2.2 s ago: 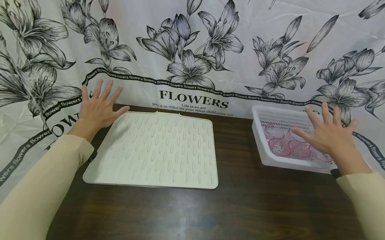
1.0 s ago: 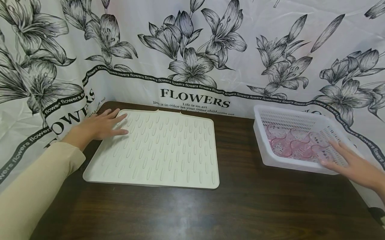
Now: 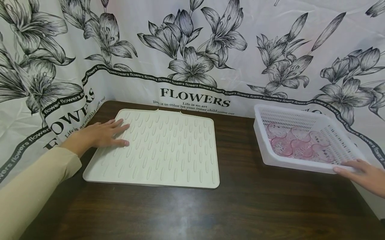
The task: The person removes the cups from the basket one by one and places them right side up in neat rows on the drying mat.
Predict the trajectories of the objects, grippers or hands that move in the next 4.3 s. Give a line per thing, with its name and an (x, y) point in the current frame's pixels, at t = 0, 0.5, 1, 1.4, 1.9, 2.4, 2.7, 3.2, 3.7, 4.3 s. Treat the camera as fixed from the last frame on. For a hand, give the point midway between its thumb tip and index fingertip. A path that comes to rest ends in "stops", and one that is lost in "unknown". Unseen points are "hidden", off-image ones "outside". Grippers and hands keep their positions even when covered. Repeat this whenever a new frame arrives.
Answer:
white plastic basket: (304, 139) (304, 138) (303, 138) (300, 137) (294, 136) (287, 135) (284, 134) (280, 133) (275, 133) (271, 133)
clear pink cup: (322, 154) (322, 154) (319, 154) (314, 152) (307, 151) (300, 149) (296, 148) (292, 148) (289, 148) (283, 148)
clear pink cup: (319, 139) (319, 138) (318, 139) (313, 137) (306, 136) (300, 134) (297, 134) (294, 133) (290, 134) (285, 134)
clear pink cup: (300, 135) (299, 135) (298, 134) (295, 133) (288, 132) (282, 130) (278, 130) (275, 129) (271, 129) (267, 130)
right hand: (342, 167) (343, 168) (341, 168) (336, 166) (326, 165) (316, 164) (312, 164) (308, 163) (302, 163) (297, 164)

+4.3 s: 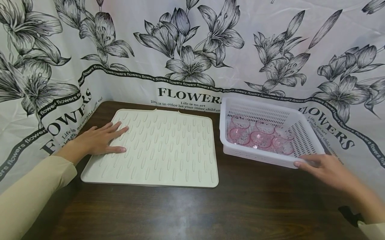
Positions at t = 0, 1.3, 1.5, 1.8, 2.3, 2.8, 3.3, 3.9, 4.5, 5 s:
clear pink cup: (282, 146) (280, 149) (280, 149) (280, 149) (280, 149) (280, 149) (280, 149) (281, 147) (284, 141) (282, 130)
right hand: (295, 162) (294, 146) (290, 146) (285, 146) (280, 146) (276, 148) (275, 148) (278, 148) (282, 140) (281, 126)

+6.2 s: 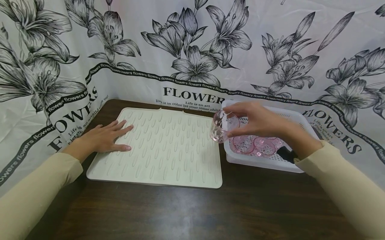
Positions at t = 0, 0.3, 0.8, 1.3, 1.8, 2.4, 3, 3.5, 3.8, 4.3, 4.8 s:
clear pink cup: (224, 126) (210, 136) (198, 154) (197, 159) (200, 159) stops
right hand: (221, 123) (206, 135) (193, 153) (190, 157) (197, 151) (236, 124) (265, 117) (277, 116) (281, 119) (283, 125) (280, 129)

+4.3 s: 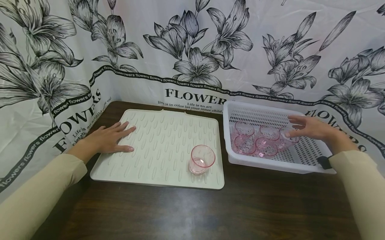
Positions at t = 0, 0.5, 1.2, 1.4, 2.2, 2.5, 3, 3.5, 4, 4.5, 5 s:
clear pink cup: (289, 139) (288, 137) (286, 136) (286, 136) (287, 122) (281, 117) (269, 113) (255, 109) (234, 111) (213, 119) (204, 131)
right hand: (285, 126) (282, 129) (283, 134) (283, 134) (285, 118) (281, 112) (269, 108) (255, 104) (232, 106) (208, 116) (198, 128)

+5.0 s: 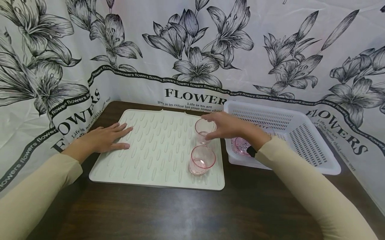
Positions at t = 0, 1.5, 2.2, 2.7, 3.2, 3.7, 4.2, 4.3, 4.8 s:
right hand: (198, 128) (206, 121) (251, 115) (264, 126) (265, 131) (261, 133) (260, 132) (261, 132) (265, 126)

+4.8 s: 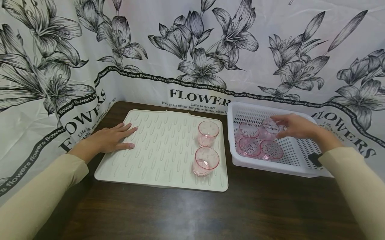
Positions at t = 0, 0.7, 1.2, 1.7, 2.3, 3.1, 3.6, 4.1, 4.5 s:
clear pink cup: (270, 129) (268, 113) (252, 106) (224, 106) (194, 112) (178, 123) (174, 128) stops
right hand: (269, 127) (269, 111) (255, 104) (227, 102) (193, 109) (175, 119) (171, 125) (170, 127) (172, 123)

